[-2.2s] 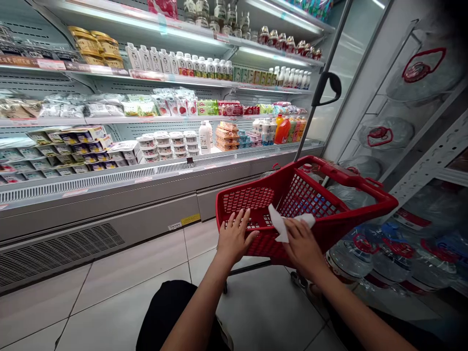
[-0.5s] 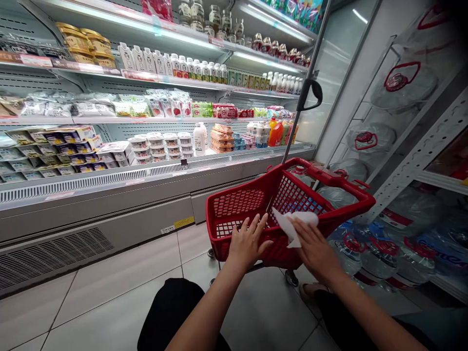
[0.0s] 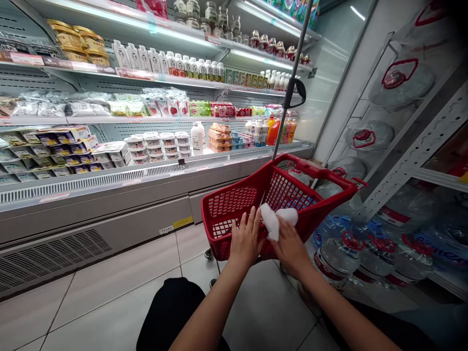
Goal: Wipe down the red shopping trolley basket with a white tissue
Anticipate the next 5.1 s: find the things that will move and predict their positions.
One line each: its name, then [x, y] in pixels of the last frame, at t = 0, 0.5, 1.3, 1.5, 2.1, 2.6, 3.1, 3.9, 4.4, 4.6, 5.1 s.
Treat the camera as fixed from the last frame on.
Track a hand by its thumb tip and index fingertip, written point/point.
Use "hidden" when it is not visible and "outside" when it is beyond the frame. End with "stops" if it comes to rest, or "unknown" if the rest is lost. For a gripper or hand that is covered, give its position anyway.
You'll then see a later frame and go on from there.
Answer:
red shopping trolley: [269, 210] [261, 207] [269, 205] [269, 205] [272, 205] [273, 204] [274, 204] [274, 206] [275, 205] [277, 208] [286, 211]
white tissue: [276, 219] [292, 207] [275, 215] [249, 228] [243, 233] [284, 214] [281, 211] [288, 212] [266, 220] [291, 211] [276, 220]
left hand: [261, 237]/[261, 211] [247, 239]/[246, 214] [243, 244]/[239, 216] [242, 242]/[240, 213] [232, 244]/[230, 213] [242, 244]/[238, 216] [244, 240]/[243, 214] [243, 237]/[246, 214] [251, 243]/[255, 220] [247, 241]/[253, 219] [255, 238]/[258, 216]
right hand: [274, 238]/[273, 217] [286, 225]/[286, 205] [268, 233]/[269, 213] [245, 247]/[243, 225] [245, 253]/[239, 230] [280, 231]/[278, 212] [279, 228]/[273, 212] [286, 228]/[280, 210] [270, 238]/[259, 219] [287, 226]/[283, 210] [271, 232]/[268, 214]

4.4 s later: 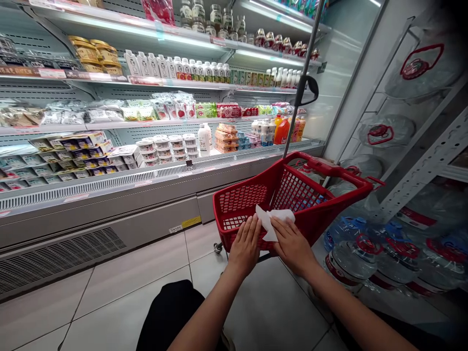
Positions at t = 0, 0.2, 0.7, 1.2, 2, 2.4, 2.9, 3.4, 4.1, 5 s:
red shopping trolley: [282, 206] [284, 208] [293, 211] [303, 217] [299, 214] [291, 209] [292, 209] [294, 211] [272, 204] [266, 204]
white tissue: [273, 220] [298, 212] [283, 220] [345, 220] [266, 222] [268, 217] [247, 231] [303, 215] [264, 230] [276, 239]
left hand: [257, 243]/[262, 221] [253, 241]/[259, 219] [262, 238]/[265, 216] [264, 238]/[272, 217] [257, 234]/[260, 212] [243, 230]/[246, 209] [241, 244]/[241, 215] [241, 240]/[239, 214] [259, 270]/[262, 236] [259, 256]/[254, 226]
right hand: [276, 239]/[266, 220] [295, 226]/[290, 211] [278, 232]/[275, 215] [341, 234]/[335, 211] [264, 235]/[258, 217] [266, 229]/[261, 212] [245, 245]/[240, 224] [302, 229]/[302, 208] [265, 245]/[260, 222] [271, 253]/[269, 229]

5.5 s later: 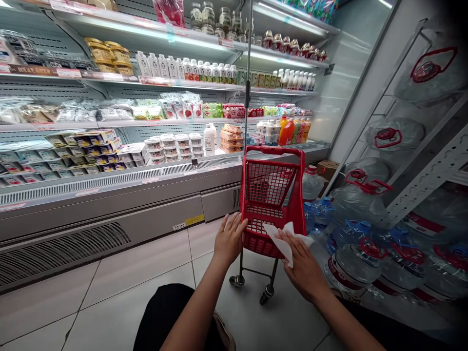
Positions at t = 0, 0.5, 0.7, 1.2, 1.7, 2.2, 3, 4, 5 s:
red shopping trolley: [272, 203] [269, 202] [265, 202] [262, 208] [264, 204] [262, 205] [263, 207] [267, 210] [262, 208]
white tissue: [284, 241] [297, 235] [278, 236] [289, 250] [313, 226] [292, 250] [303, 239] [313, 229] [322, 228]
left hand: [243, 235]/[248, 221] [251, 251]/[260, 230] [252, 252]/[259, 232] [256, 247]/[258, 228] [272, 245]/[276, 227] [268, 240]/[270, 220] [286, 245]/[290, 224] [273, 233]/[280, 214] [270, 228]/[272, 208]
right hand: [288, 259]/[280, 235] [295, 250]/[296, 228] [275, 250]/[274, 228] [293, 262]/[288, 239] [311, 236]/[311, 218] [292, 264]/[288, 239] [297, 250]/[298, 227] [308, 238]/[308, 218] [314, 234]/[312, 228]

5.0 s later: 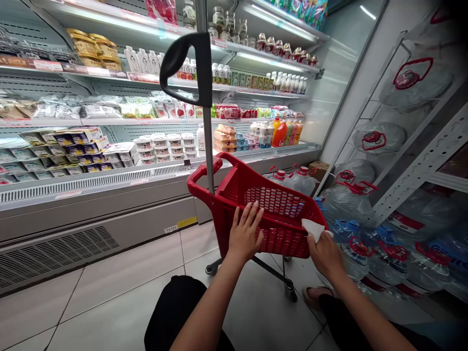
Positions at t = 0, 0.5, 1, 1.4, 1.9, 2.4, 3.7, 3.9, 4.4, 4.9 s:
red shopping trolley: [256, 210] [254, 209] [248, 206] [247, 205] [253, 201] [259, 204] stops
white tissue: [314, 229] [294, 227] [287, 240] [278, 245] [285, 236] [277, 247] [284, 220] [266, 236] [279, 219] [259, 220]
left hand: [264, 231]/[266, 210] [267, 233]/[270, 211] [267, 230]/[264, 209] [259, 230]/[256, 212] [267, 237]/[255, 213] [255, 229]/[249, 210] [246, 232]/[236, 210] [261, 246]/[252, 219] [256, 239]/[249, 215] [227, 224]/[220, 206]
right hand: [307, 235]/[305, 229] [290, 236]/[288, 221] [284, 253]/[282, 230] [282, 263]/[275, 237] [282, 248]/[281, 227] [280, 263]/[274, 239] [288, 234]/[289, 213] [263, 265]/[254, 241] [278, 235]/[277, 217] [271, 244]/[258, 223]

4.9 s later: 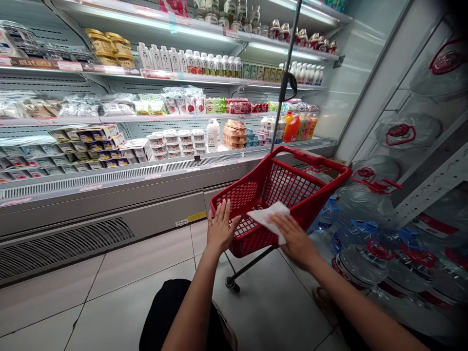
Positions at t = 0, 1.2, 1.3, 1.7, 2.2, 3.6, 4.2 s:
white tissue: [271, 216] [278, 213] [276, 214] [314, 195] [326, 185] [280, 227] [302, 197]
left hand: [237, 218]/[230, 201] [274, 234]/[267, 209] [279, 236]/[270, 210] [278, 237]/[270, 214] [294, 244]/[287, 216] [251, 231]/[249, 211] [256, 240]/[253, 218]
right hand: [282, 241]/[269, 219] [277, 233]/[277, 210] [275, 235]/[272, 213] [314, 213]/[308, 193] [318, 202]/[318, 185] [281, 237]/[273, 219] [301, 205]/[298, 191]

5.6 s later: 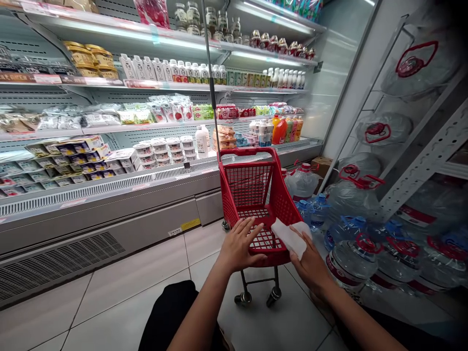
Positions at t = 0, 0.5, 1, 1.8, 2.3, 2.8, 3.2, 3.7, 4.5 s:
red shopping trolley: [256, 208] [261, 208] [258, 211] [244, 216] [239, 216] [235, 214] [238, 216] [238, 214] [247, 212]
white tissue: [291, 236] [295, 260] [313, 240] [306, 227] [282, 226] [254, 225] [288, 226] [259, 227] [284, 238]
left hand: [266, 259]/[263, 224] [283, 273]/[290, 235] [287, 256]/[281, 223] [253, 229]/[248, 207] [251, 226]/[243, 211] [250, 230]/[241, 200] [247, 225]/[238, 204] [252, 231]/[236, 200] [264, 234]/[256, 210]
right hand: [292, 251]/[289, 228] [284, 270]/[281, 247] [315, 253]/[312, 235] [305, 240]/[304, 225] unknown

